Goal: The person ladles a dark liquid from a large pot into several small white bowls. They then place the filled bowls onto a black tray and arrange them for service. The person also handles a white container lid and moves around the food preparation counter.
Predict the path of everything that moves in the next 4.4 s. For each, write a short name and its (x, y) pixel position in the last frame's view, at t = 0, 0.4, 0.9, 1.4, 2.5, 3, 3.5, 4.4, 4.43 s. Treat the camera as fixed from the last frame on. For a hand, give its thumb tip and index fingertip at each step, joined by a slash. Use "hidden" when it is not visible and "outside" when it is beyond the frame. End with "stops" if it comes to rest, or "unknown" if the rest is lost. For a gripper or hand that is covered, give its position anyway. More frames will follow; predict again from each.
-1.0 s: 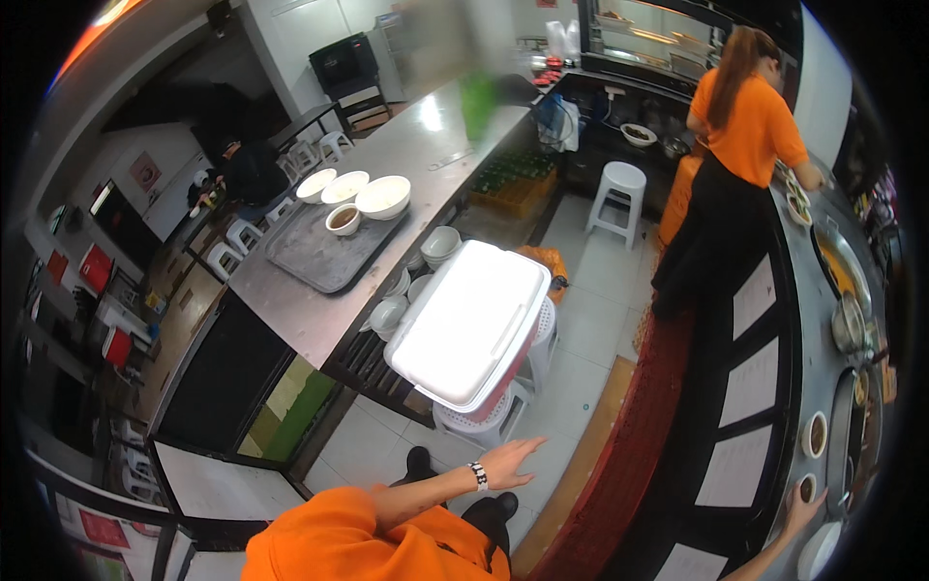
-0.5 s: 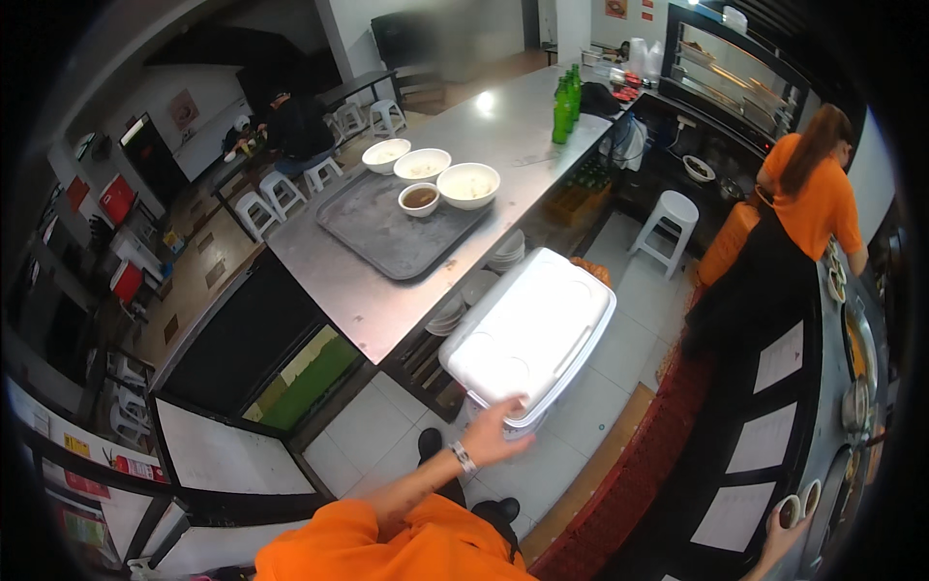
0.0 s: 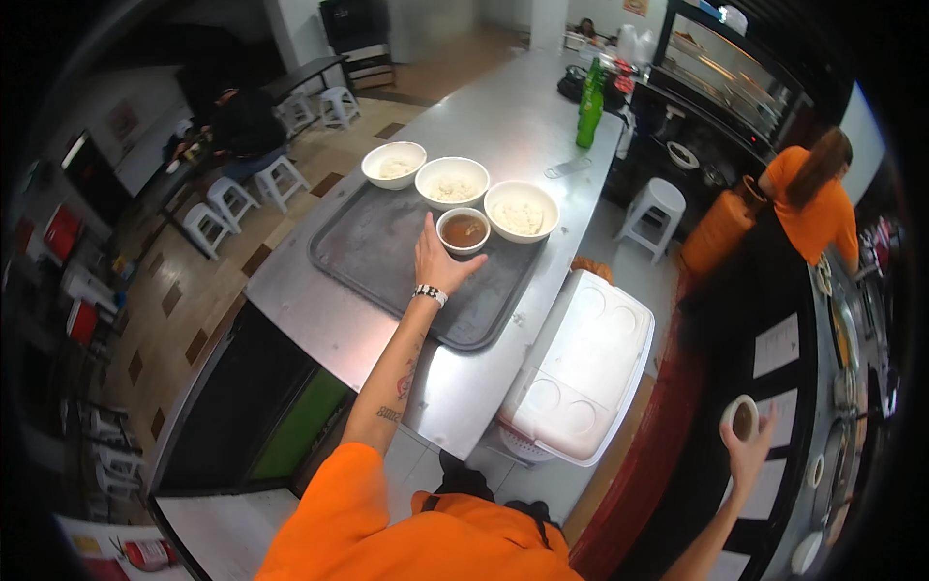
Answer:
small white bowl of dark broth: (463, 231) (463, 231) (455, 268) (455, 303) (461, 308) (464, 307) (448, 298) stops
small white bowl of dark broth: (742, 420) (607, 329) (519, 271) (499, 264) (502, 271) (502, 265) (482, 257) stops
left hand: (481, 258)/(426, 213) (481, 250)/(437, 208) (472, 292)/(431, 241) (473, 330)/(429, 270) (479, 337)/(433, 278) (484, 336)/(436, 279) (441, 395)/(408, 355) (591, 517)/(598, 486) (587, 519)/(594, 486)
right hand: (730, 429)/(773, 400) (592, 355)/(649, 301) (505, 294)/(557, 239) (481, 283)/(541, 232) (507, 304)/(539, 266) (505, 299)/(533, 264) (593, 366)/(600, 361) (808, 462)/(825, 465) (808, 462)/(825, 463)

